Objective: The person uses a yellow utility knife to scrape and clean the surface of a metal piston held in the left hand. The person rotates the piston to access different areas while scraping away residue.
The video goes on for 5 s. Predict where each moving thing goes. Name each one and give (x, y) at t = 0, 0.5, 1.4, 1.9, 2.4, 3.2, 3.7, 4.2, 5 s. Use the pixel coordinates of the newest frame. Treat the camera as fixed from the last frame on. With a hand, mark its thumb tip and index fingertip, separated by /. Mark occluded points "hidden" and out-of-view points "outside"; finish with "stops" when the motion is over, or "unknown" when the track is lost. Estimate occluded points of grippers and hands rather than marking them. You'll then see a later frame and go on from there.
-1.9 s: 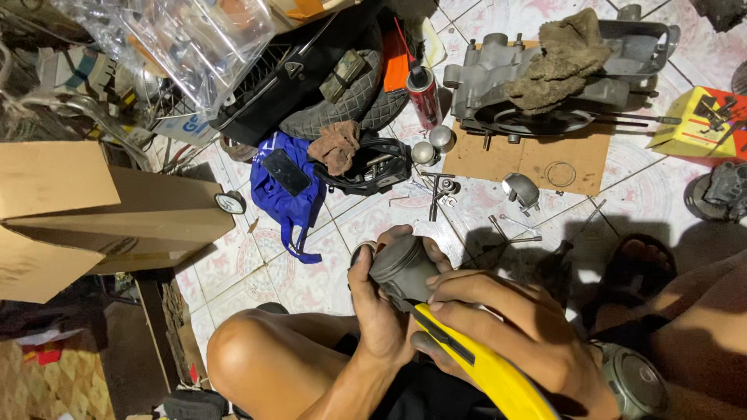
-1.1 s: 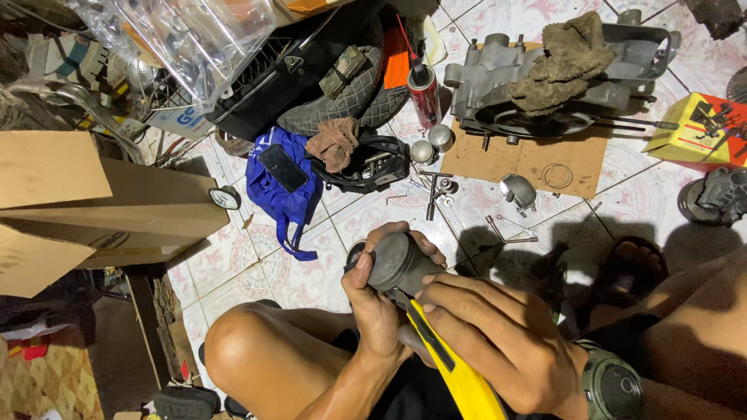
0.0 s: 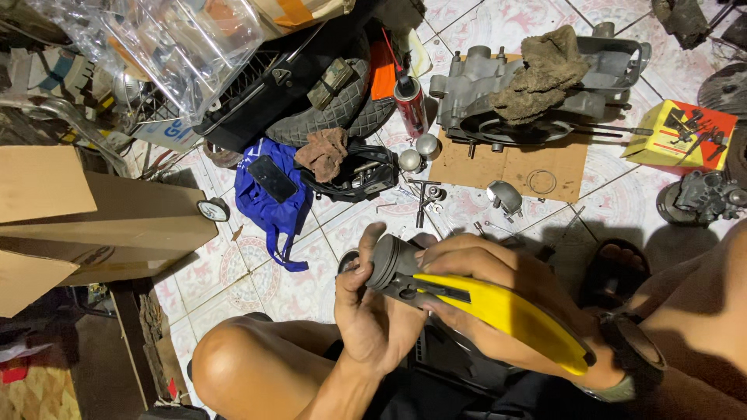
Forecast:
yellow utility knife: (504, 312) (502, 323) (497, 330) (498, 332) (494, 311) (504, 304) (499, 306) (499, 318) (466, 369)
left hand: (366, 274)/(381, 233) (351, 257)/(373, 251) (352, 257)/(377, 254) (356, 257)/(380, 254) (370, 250)/(402, 254) (382, 251)/(407, 263) (378, 251)/(410, 259) (379, 250)/(408, 263) (367, 254)/(406, 258)
right hand: (429, 311)/(426, 276) (420, 312)/(423, 279) (414, 323)/(412, 286) (414, 322)/(413, 292) (418, 318)/(411, 284) (425, 311)/(414, 288) (425, 309)/(412, 289) (422, 318)/(417, 288) (437, 340)/(419, 311)

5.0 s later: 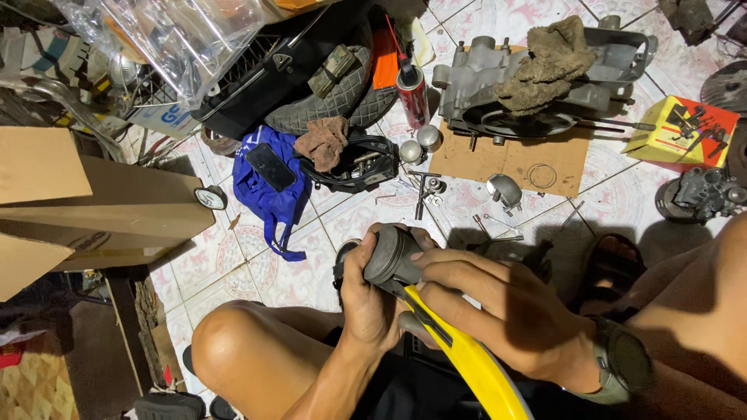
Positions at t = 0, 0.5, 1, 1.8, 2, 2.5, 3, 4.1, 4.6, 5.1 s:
gray metal piston: (396, 260) (404, 265) (419, 278) (425, 288) (423, 289) (422, 291) (418, 292) (416, 294) (412, 294) (410, 291)
yellow utility knife: (469, 356) (532, 286) (533, 280) (493, 232) (489, 229) (485, 229) (490, 238) (493, 248) (491, 257) (494, 261)
left hand: (371, 241)/(409, 245) (373, 249)/(401, 252) (387, 245)/(436, 236) (411, 251)/(458, 272) (411, 253)/(453, 269) (409, 254)/(452, 275) (406, 253)/(445, 268) (404, 256)/(445, 276) (400, 256)/(437, 272) (397, 255)/(431, 261)
right hand: (441, 327)/(423, 298) (438, 286)/(435, 252) (447, 288)/(440, 259) (449, 273)/(442, 245) (448, 276)/(441, 244) (442, 273)/(447, 244) (446, 274)/(440, 250) (450, 283)/(439, 262) (445, 285)/(436, 258) (446, 280)/(439, 254)

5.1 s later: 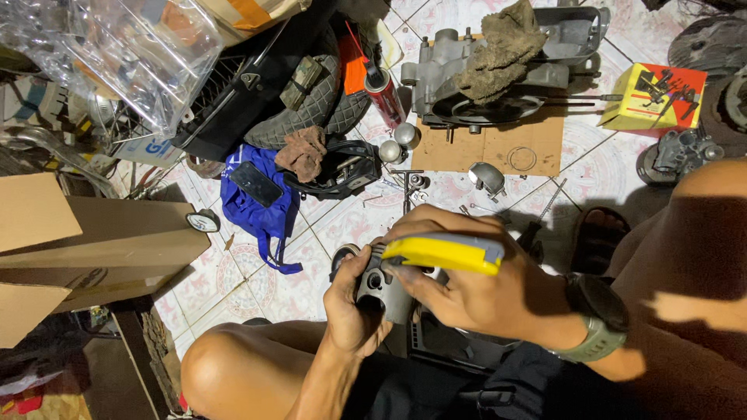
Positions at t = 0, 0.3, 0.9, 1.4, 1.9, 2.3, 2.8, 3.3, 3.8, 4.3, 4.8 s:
gray metal piston: (385, 289) (382, 292) (380, 289) (378, 289) (381, 290) (378, 290) (379, 294) (380, 297) (380, 304) (383, 320) (387, 328)
yellow utility knife: (440, 252) (439, 259) (437, 256) (439, 266) (441, 267) (437, 270) (445, 270) (451, 274) (513, 225) (517, 246) (524, 249)
left hand: (369, 256)/(403, 258) (367, 256)/(395, 259) (362, 256)/(392, 253) (359, 256)/(388, 254) (364, 255)/(393, 257) (358, 256)/(385, 259) (359, 261)/(389, 266) (356, 265)/(392, 266) (351, 284)/(391, 262) (354, 306)/(395, 278) (360, 293)/(413, 293)
right hand: (396, 276)/(388, 252) (392, 286)/(386, 256) (394, 275)/(381, 253) (388, 289)/(372, 260) (391, 290)/(376, 257) (391, 287)/(368, 254) (393, 292)/(382, 268) (400, 292)/(383, 268) (420, 290)/(405, 271) (429, 309)/(410, 284) (431, 309)/(416, 287)

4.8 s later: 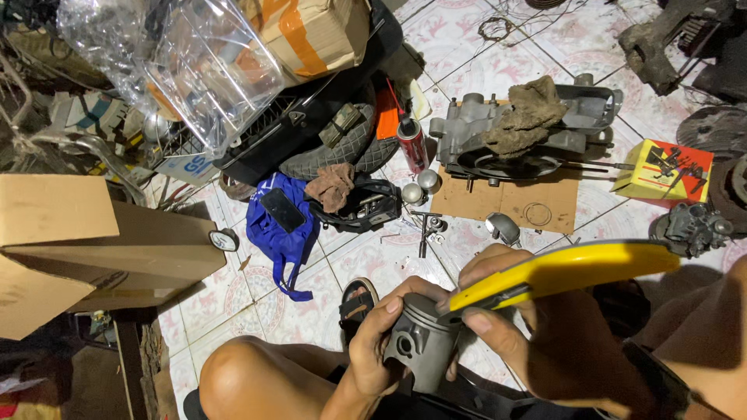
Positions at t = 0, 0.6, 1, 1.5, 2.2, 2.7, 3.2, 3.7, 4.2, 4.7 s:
gray metal piston: (421, 341) (412, 300) (389, 299) (402, 303) (401, 301) (394, 300) (395, 302) (394, 303) stops
yellow utility knife: (558, 271) (554, 284) (580, 281) (532, 289) (518, 260) (500, 344) (496, 337) (495, 338) (517, 270) (508, 273)
left hand: (401, 305)/(447, 311) (406, 314)/(419, 266) (364, 290)/(397, 260) (374, 290)/(406, 266) (371, 286)/(398, 280) (366, 286)/(391, 280) (368, 286)/(394, 285) (365, 286)/(393, 284) (365, 281)/(387, 290) (370, 281)/(402, 290)
right hand: (471, 318)/(459, 298) (463, 316)/(456, 287) (483, 309)/(475, 277) (450, 311)/(451, 283) (441, 286)/(430, 269) (446, 341)/(426, 305) (445, 340)/(421, 297) (439, 339)/(420, 304) (441, 287)/(436, 261) (434, 293)/(429, 263)

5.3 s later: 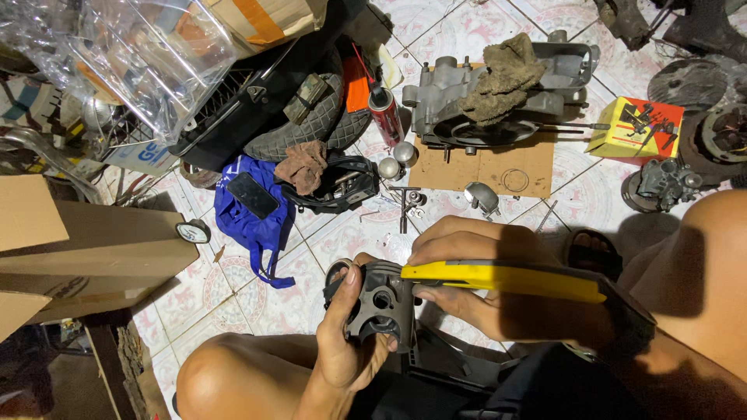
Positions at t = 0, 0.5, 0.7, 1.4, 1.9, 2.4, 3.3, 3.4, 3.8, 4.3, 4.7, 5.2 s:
gray metal piston: (381, 303) (383, 303) (381, 304) (381, 302) (382, 303) (385, 310) (388, 308) (388, 309) (390, 308) (388, 312) (390, 317) (395, 308)
yellow utility knife: (504, 276) (508, 265) (504, 268) (498, 263) (501, 281) (520, 264) (504, 293) (501, 290) (505, 294) (513, 267) (517, 270) (510, 282)
left hand: (357, 274)/(383, 292) (358, 272)/(385, 295) (357, 274)/(386, 294) (357, 269)/(387, 287) (356, 273)/(383, 288) (364, 268)/(414, 306) (375, 267)/(411, 276) (376, 269)/(410, 280) (373, 271)/(401, 277) (370, 271)/(405, 287) (371, 275)/(407, 295) (375, 273)/(413, 285)
right hand: (426, 301)/(409, 276) (428, 297)/(416, 274) (425, 298)/(416, 278) (420, 290)/(412, 266) (421, 298)/(410, 277) (432, 295)/(420, 270) (433, 302)/(417, 283) (429, 305)/(421, 278) (430, 310)/(418, 288) (434, 316)/(422, 287) (435, 319)/(426, 295) (426, 312)/(411, 291)

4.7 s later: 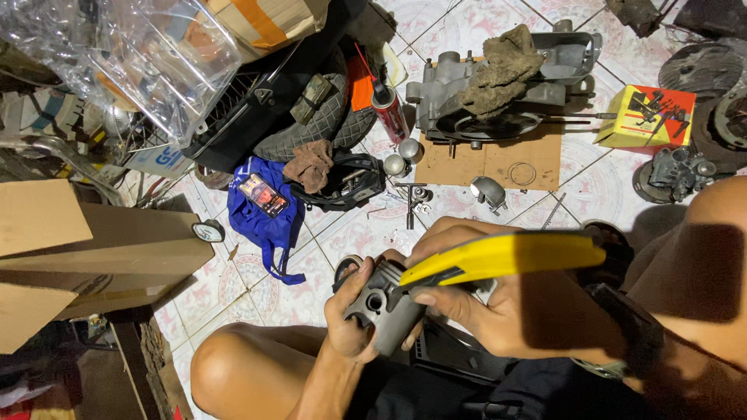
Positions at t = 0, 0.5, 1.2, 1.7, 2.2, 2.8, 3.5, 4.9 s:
gray metal piston: (386, 306) (392, 296) (392, 293) (388, 291) (391, 286) (437, 272) (498, 254) (521, 213)
yellow utility knife: (500, 254) (494, 267) (491, 273) (486, 281) (489, 270) (566, 267) (678, 275) outside
left hand: (367, 265)/(403, 284) (372, 263)/(409, 275) (371, 261)/(412, 267) (368, 258)/(407, 268) (367, 256)/(406, 264) (414, 241)/(447, 245) (482, 219)/(515, 224) (513, 182)/(541, 180)
right hand: (420, 302)/(413, 280) (415, 297)/(401, 277) (412, 293)/(404, 272) (408, 296)/(397, 273) (418, 290)/(408, 265) (485, 275)/(472, 254) (560, 275)/(551, 235) (607, 256)/(598, 217)

